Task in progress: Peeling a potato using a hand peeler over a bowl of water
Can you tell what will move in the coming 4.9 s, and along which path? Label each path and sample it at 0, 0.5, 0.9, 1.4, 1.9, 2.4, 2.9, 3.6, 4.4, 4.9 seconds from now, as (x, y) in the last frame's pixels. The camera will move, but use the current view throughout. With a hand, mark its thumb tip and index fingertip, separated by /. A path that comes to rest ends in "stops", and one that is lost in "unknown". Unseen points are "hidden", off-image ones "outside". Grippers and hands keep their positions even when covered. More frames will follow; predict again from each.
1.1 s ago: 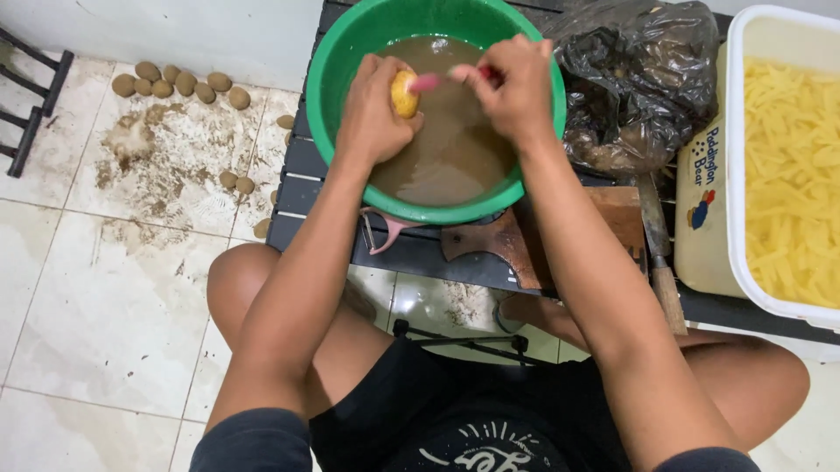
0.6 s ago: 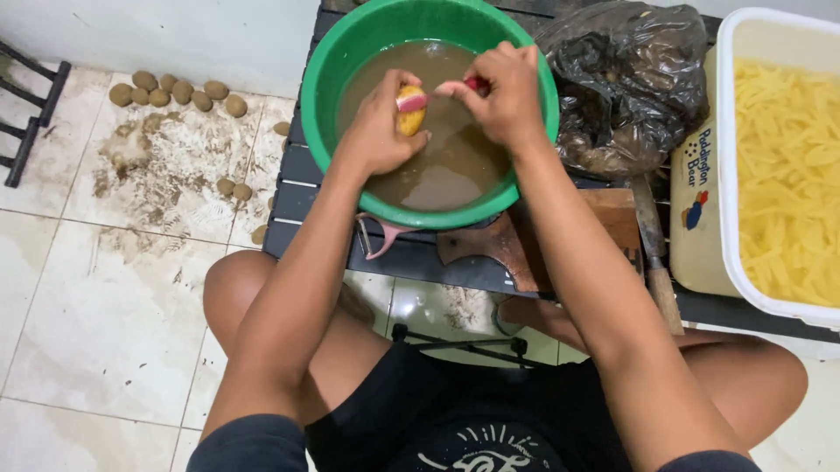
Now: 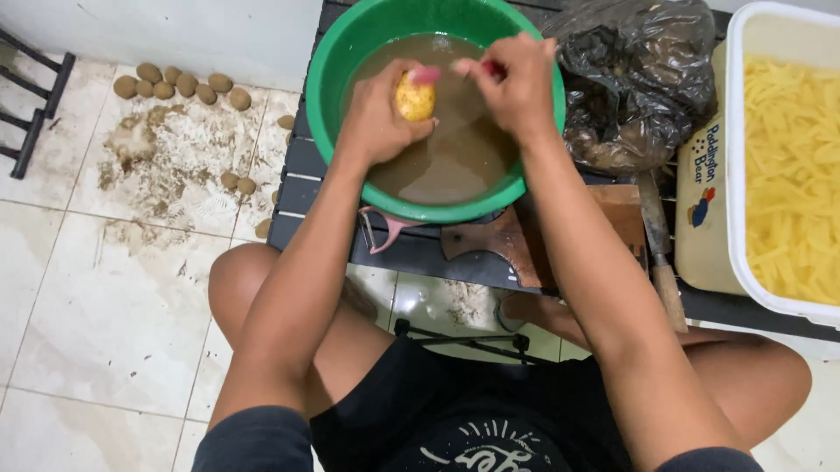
yellow potato: (413, 97) (413, 94) (409, 91) (410, 93) (407, 93) (410, 95) (414, 94) (417, 96) (406, 76) (409, 55)
pink and red toothbrush: (471, 69) (466, 79) (475, 65) (474, 63) (470, 75) (464, 85) (459, 87) (461, 80) (484, 58) (536, 86)
left hand: (435, 123)/(422, 75) (426, 126)/(416, 72) (428, 121)/(413, 68) (418, 121)/(419, 70) (416, 122)/(418, 75) (421, 122)/(419, 76) (419, 125)/(410, 71) (433, 125)/(419, 69) (408, 103)/(414, 52) (424, 67)/(414, 47)
right hand: (451, 65)/(492, 81) (443, 76)/(482, 84) (454, 60)/(493, 79) (454, 59)/(492, 76) (447, 75)/(483, 79) (440, 88)/(478, 86) (435, 94)/(471, 88) (438, 86)/(473, 82) (468, 48)/(505, 76) (537, 77)/(545, 102)

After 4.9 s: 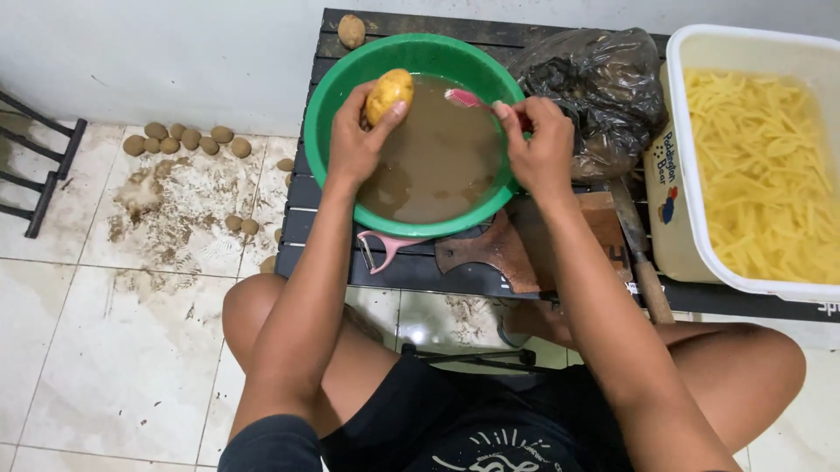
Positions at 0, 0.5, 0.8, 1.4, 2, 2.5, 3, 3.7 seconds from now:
yellow potato: (388, 97) (397, 132) (390, 123) (388, 113) (434, 121) (468, 127) (401, 114) (392, 126)
pink and red toothbrush: (501, 113) (466, 121) (502, 119) (557, 253) (475, 251) hidden hidden hidden
left hand: (402, 106)/(393, 90) (380, 105)/(418, 138) (377, 96)/(397, 123) (401, 126)/(383, 97) (447, 139)/(429, 97) (481, 146)/(466, 106) (408, 128)/(390, 92) (401, 140)/(381, 105)
right hand: (500, 105)/(512, 126) (458, 114)/(471, 126) (500, 115)/(516, 133) (567, 268)/(561, 251) (493, 254)/(487, 243) (477, 249)/(467, 246) (459, 295)/(453, 283) (378, 284)/(372, 265)

